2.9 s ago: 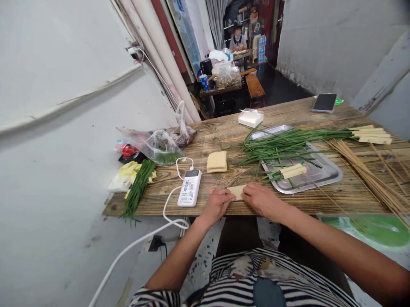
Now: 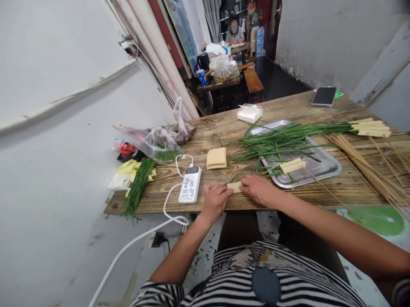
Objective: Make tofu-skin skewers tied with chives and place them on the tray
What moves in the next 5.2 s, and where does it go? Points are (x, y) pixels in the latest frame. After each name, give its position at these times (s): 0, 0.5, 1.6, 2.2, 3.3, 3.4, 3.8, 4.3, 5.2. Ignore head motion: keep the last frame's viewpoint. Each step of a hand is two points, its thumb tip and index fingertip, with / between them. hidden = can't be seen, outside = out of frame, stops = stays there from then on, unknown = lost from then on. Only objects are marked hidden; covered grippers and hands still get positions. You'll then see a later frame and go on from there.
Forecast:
bamboo skewer with tofu-chive rolls: (295, 167) (295, 167) (295, 167) (295, 167) (332, 160) (327, 158) (254, 186) (253, 199) (251, 203)
left hand: (230, 192)/(234, 191) (233, 190)/(235, 192) (236, 194)/(242, 187) (238, 190)/(241, 186) (238, 186)/(242, 184) stops
right hand: (243, 192)/(243, 192) (243, 190)/(243, 190) (250, 175)/(242, 174) (244, 194)/(234, 185) (368, 198)/(358, 182) (362, 197)/(351, 181) (305, 228)/(287, 204) (278, 224)/(269, 212) (277, 225)/(266, 213)

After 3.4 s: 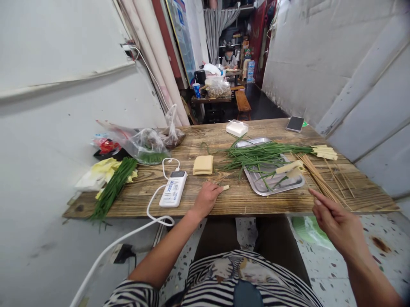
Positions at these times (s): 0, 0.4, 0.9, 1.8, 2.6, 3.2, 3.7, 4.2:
bamboo skewer with tofu-chive rolls: (292, 170) (235, 187) (234, 204) (231, 207) (230, 206) (229, 206) (228, 204) (226, 199)
right hand: (314, 201)/(309, 190) (272, 223)/(261, 204) (253, 227)/(246, 217) (253, 228)/(244, 217) (250, 227)/(242, 218) (248, 227)/(240, 217) (246, 225)/(239, 216) (243, 217)/(242, 226)

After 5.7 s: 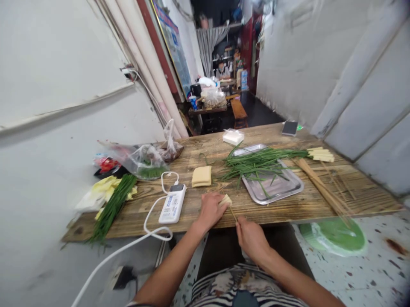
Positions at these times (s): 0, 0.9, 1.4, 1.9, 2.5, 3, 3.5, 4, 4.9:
rolled tofu skin with chives: (224, 198) (268, 175) stops
bamboo skewer with tofu-chive rolls: (227, 203) (272, 182) stops
square tofu-skin sheet: hidden (202, 171) (199, 172) (198, 171) (222, 202) stops
left hand: (228, 202)/(228, 199) (206, 182)/(208, 176) (195, 185)/(199, 177) (196, 186)/(189, 174) (225, 221)/(225, 201) (219, 217)/(219, 200) (219, 217)/(220, 201) (218, 217)/(219, 202) (216, 210)/(221, 200)
right hand: (240, 222)/(238, 226) (290, 195)/(297, 201) (205, 177)/(202, 174) (206, 173)/(205, 175) (237, 202)/(233, 201) (276, 154)/(274, 153) (272, 156)/(272, 156) (275, 149)/(276, 151) (272, 152)/(270, 153)

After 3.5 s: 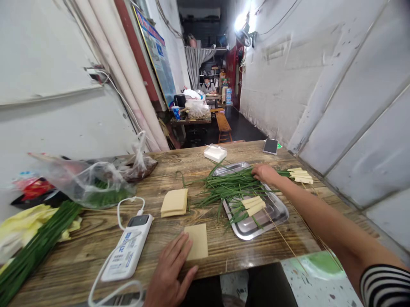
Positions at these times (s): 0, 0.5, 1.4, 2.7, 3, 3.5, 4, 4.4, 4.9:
thin chive scrap: hidden hidden hidden (257, 168) (260, 168) (261, 168) (271, 171) (281, 259) outside
left hand: (192, 264)/(193, 241) (190, 265)/(193, 244) (187, 257)/(194, 242) (187, 252)/(194, 237) (188, 252)/(194, 237) (190, 253)/(197, 238) (198, 254)/(205, 237) (282, 272)/(281, 251) outside
right hand: (255, 177)/(254, 176) (258, 170)/(258, 172) (255, 173)/(253, 174) (254, 166)/(259, 170) (257, 169)/(262, 172) (259, 164)/(264, 167) (272, 166)/(274, 170) (300, 256)/(293, 260) outside

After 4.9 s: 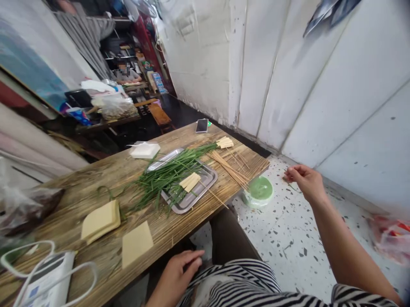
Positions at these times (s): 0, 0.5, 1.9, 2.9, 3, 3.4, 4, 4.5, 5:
small bunch of green chives: hidden hidden hidden (157, 162) (157, 164) (151, 174) (141, 187) (137, 211) (141, 205)
left hand: (202, 259)/(206, 254) (192, 265)/(197, 260) (154, 254)/(166, 247) (147, 173)/(156, 181) (145, 176)/(157, 183) (143, 179)/(143, 194) (141, 183)/(146, 197) (133, 205)/(135, 217) (131, 201)/(144, 204)
right hand: (288, 168)/(287, 171) (280, 158)/(283, 163) (187, 141)/(189, 143) (165, 160)/(165, 159) (164, 165)/(163, 162) (158, 177)/(171, 178) (135, 182)/(145, 183) (148, 197)/(154, 198) (145, 199)/(148, 199)

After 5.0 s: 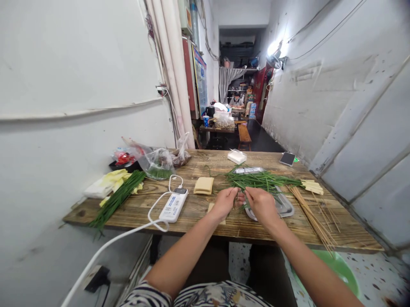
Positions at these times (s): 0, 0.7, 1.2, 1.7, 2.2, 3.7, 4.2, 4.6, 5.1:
small bunch of green chives: (242, 193) (227, 203) (214, 212) (215, 217) (216, 218) (217, 218) (216, 218) hidden hidden
left hand: (240, 187)/(243, 193) (235, 203)/(228, 210) (213, 210)/(215, 213) (212, 220)/(216, 221) (212, 219)/(215, 221) (215, 221)/(215, 221) (215, 219)/(215, 222) (215, 220)/(216, 218) (215, 216)/(214, 222)
right hand: (247, 191)/(244, 192) (234, 203)/(227, 199) (220, 215)/(213, 212) (219, 222)/(217, 221) (220, 222)/(220, 224) (221, 218)/(223, 224) (221, 222)/(221, 224) (220, 216)/(224, 222) (219, 218)/(221, 221)

